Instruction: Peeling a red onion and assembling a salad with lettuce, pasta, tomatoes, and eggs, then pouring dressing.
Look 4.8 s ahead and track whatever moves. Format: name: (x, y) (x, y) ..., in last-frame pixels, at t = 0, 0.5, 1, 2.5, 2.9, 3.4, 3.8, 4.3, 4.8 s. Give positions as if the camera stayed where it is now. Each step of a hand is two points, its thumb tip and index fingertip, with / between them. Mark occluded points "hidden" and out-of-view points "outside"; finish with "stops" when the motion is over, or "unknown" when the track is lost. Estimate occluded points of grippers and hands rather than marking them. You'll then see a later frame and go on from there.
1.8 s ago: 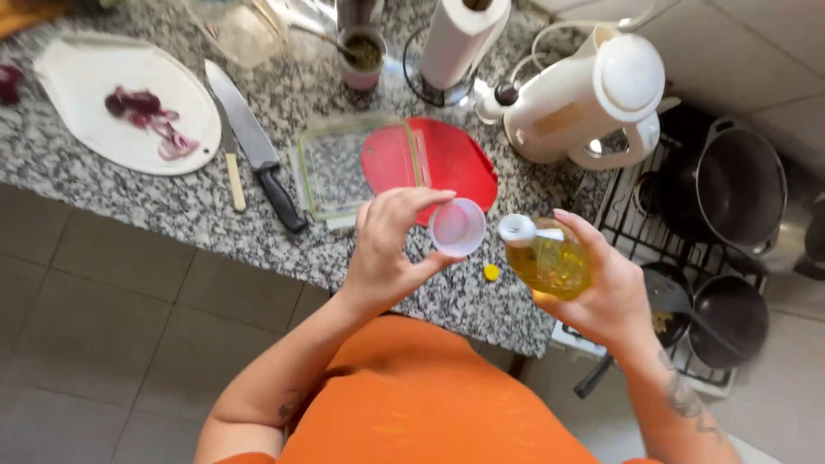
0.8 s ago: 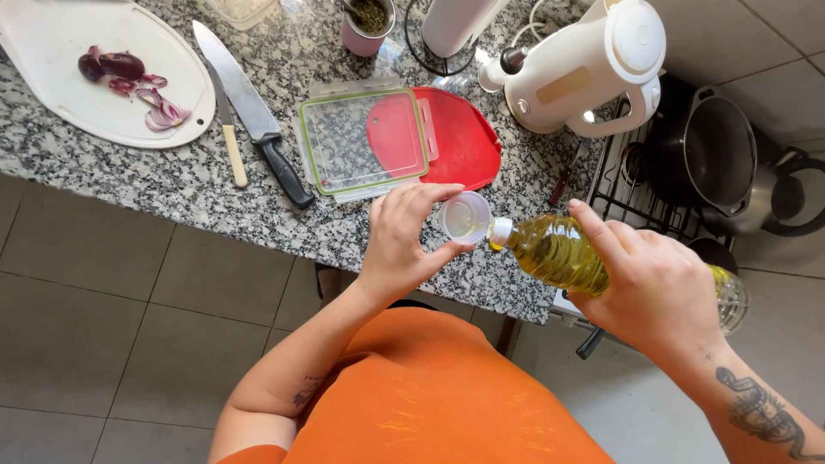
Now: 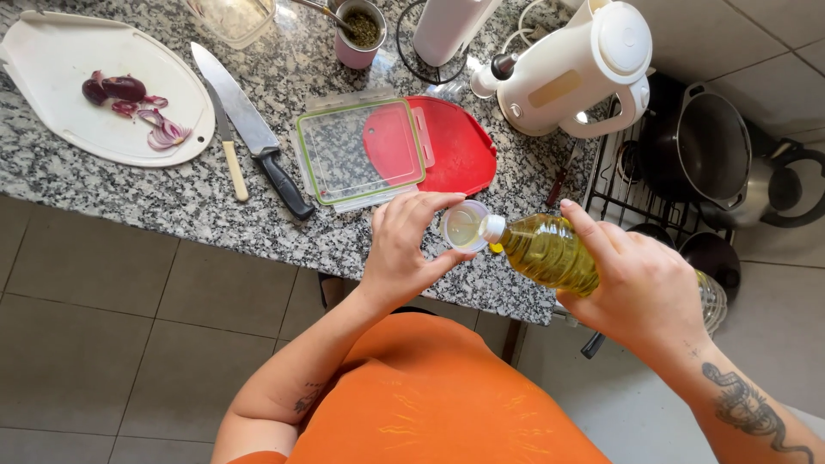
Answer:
small clear plastic dressing cup: (465, 227) (473, 228) (495, 228) outside outside outside outside outside outside
left hand: (472, 253)/(460, 201) (480, 257)/(467, 205) (498, 256)/(490, 199) outside outside outside outside outside outside
right hand: (569, 289)/(570, 207) (560, 307)/(566, 220) (529, 287)/(567, 214) (158, 299)/(157, 290) outside outside unknown

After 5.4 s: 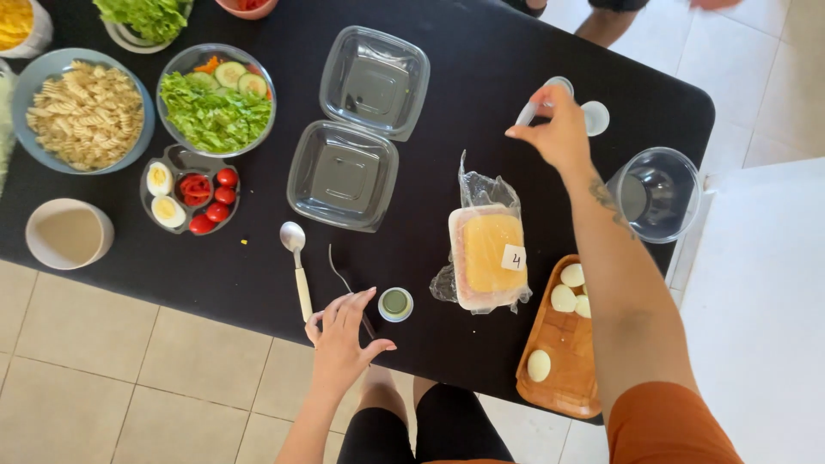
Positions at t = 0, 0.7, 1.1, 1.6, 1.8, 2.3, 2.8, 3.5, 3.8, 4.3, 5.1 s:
small clear plastic dressing cup: (396, 304) (396, 304) (396, 304) (393, 314) (395, 311) (393, 310) (394, 308) (387, 318) (358, 322) (227, 165) (211, 63)
small round plastic lid: (527, 115) (505, 137) (516, 140) (388, 318) (390, 315) (389, 313) (390, 311) (378, 323) (345, 331) (193, 157) (193, 52)
small round plastic lid: (526, 113) (500, 124) (490, 137) stops
left hand: (397, 342)/(373, 293) (377, 351)/(343, 305) (367, 348)/(338, 308) (378, 318)/(374, 312) (382, 316)/(377, 310) (380, 315)/(378, 303) (384, 295)/(386, 293) (375, 302)/(377, 298) (337, 321)/(336, 298) (174, 176)/(181, 159) (130, 74)/(123, 58)
right hand: (508, 133)/(534, 102) (504, 135)/(513, 121) (523, 128)/(528, 124) (404, 305)/(413, 299) (402, 305)/(413, 303) (401, 307)/(411, 298) (396, 291)/(401, 286) (389, 313)/(392, 296) (355, 319)/(361, 297) (214, 188)/(188, 123) (198, 74)/(190, 26)

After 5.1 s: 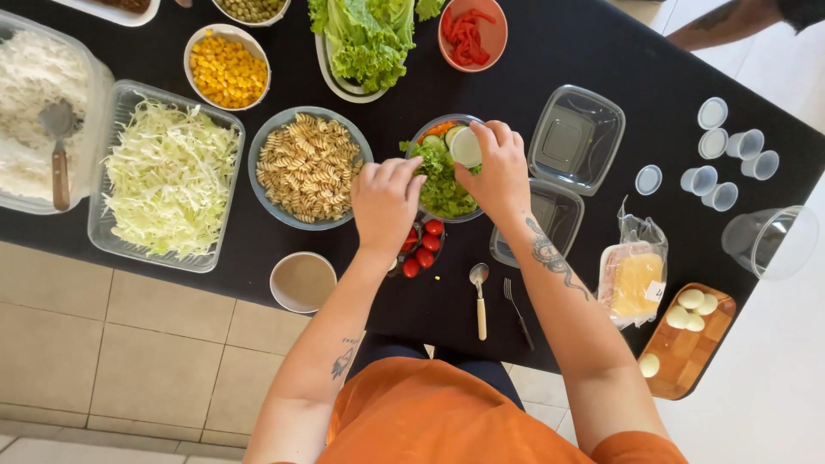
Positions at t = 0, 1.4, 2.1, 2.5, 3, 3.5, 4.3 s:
small clear plastic dressing cup: (465, 147) (478, 154) (476, 151) (476, 151) (476, 151) (472, 149) (482, 147)
left hand: (423, 177)/(420, 163) (464, 151)/(468, 137) (453, 166)/(449, 151) (453, 178)/(447, 161) (460, 154)/(460, 151) (450, 157)/(463, 126) (445, 165)/(459, 128)
right hand: (464, 165)/(474, 127) (502, 172)/(508, 160) (474, 211)/(481, 193) (473, 213)/(487, 190) (493, 180)/(481, 160) (496, 162)/(474, 139) (489, 176)/(486, 124)

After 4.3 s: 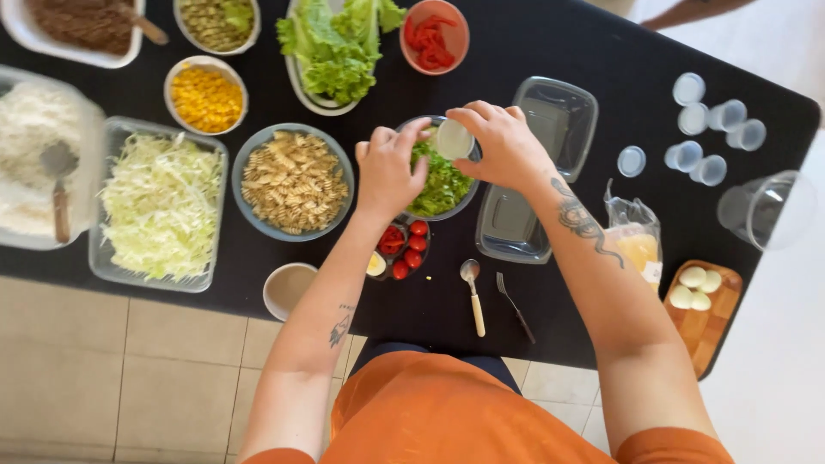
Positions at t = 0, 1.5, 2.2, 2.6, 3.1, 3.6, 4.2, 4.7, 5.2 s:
small clear plastic dressing cup: (454, 139) (482, 106) stops
small round plastic lid: (454, 138) (483, 104) stops
left hand: (419, 159)/(427, 122) (433, 208)/(433, 175) (428, 233)/(438, 177) (429, 231)/(439, 177) (433, 232)/(443, 175) (433, 225)/(444, 189) (433, 226)/(447, 195) stops
right hand: (461, 166)/(453, 116) (462, 200)/(448, 175) (468, 153)/(456, 134) (459, 143)/(457, 135) (458, 137)/(455, 134) (459, 142)/(465, 134) (442, 169)/(445, 160) (441, 168)/(445, 157) (448, 155)/(454, 153)

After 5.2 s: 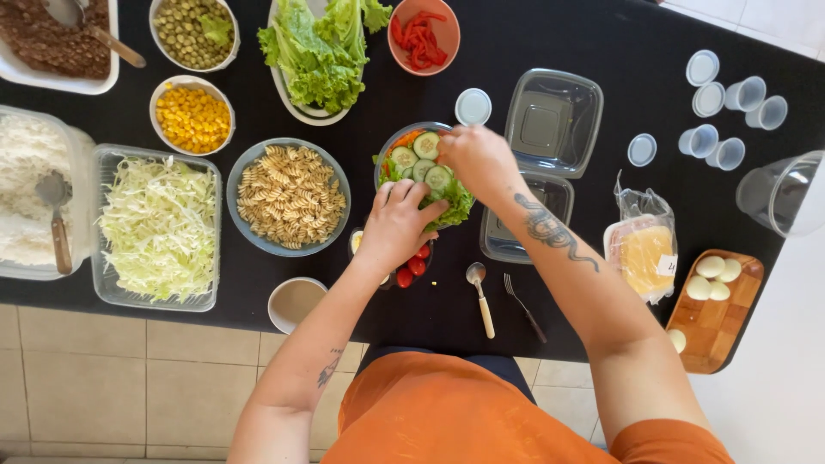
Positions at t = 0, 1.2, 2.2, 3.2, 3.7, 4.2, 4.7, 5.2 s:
small clear plastic dressing cup: (473, 108) (473, 108) (473, 108) (473, 108) (473, 108) (471, 104) (483, 108) (436, 148)
small round plastic lid: (473, 107) (473, 107) (473, 107) (473, 107) (473, 107) (471, 104) (483, 107) (436, 147)
cucumber slices: (423, 159) (404, 162) hidden hidden hidden (409, 156) hidden hidden
left hand: (431, 237)/(442, 209) (429, 236)/(441, 208) (446, 207)/(426, 145) (447, 182)/(438, 155) (428, 165)/(427, 163) (407, 181)/(408, 171) (400, 170)/(403, 162) (418, 157)/(424, 140)
right hand: (443, 157)/(449, 156) (412, 166)/(413, 159) (440, 192)/(451, 156) (459, 161)/(461, 156) (465, 165)/(459, 155) (485, 104)/(485, 83) (507, 94)/(517, 78) (460, 140)/(465, 132)

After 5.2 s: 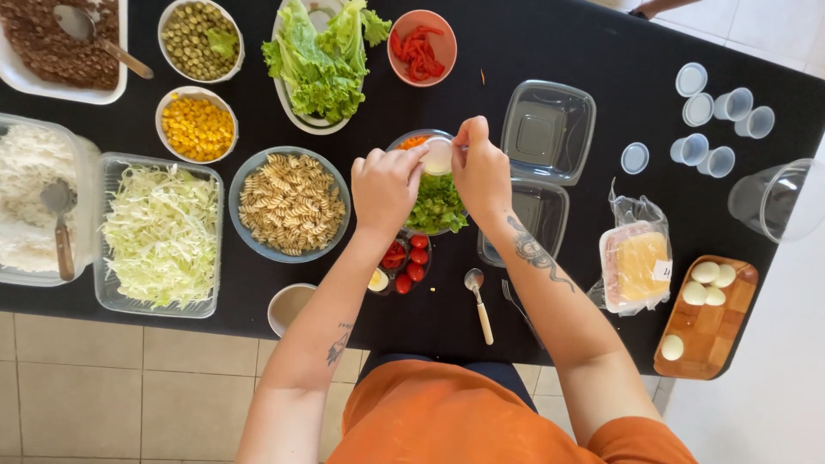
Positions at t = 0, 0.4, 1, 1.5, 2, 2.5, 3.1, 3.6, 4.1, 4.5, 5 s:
clear tray with egg halves and tomatoes: (397, 260) (397, 260) (397, 260) (397, 260) (397, 260) (397, 260) (397, 260) (397, 260) (397, 260) (392, 270) (440, 249)
left hand: (419, 166)/(425, 149) (419, 164)/(424, 150) (417, 161)/(425, 153) (425, 159)/(428, 147) (411, 187)/(409, 173) (416, 175)/(415, 175) (418, 209)/(411, 213) (437, 217)/(431, 184) (368, 256)/(359, 232) (348, 286)/(352, 275) (388, 260)/(392, 248)
right hand: (459, 150)/(465, 141) (454, 152)/(458, 145) (445, 167)/(452, 156) (456, 163)/(463, 151) (451, 217)/(451, 203) (454, 201)/(452, 186) (455, 212)/(457, 210) (457, 205)/(457, 184) (452, 269)/(451, 260) (435, 268)/(430, 255) (491, 251)/(488, 231)

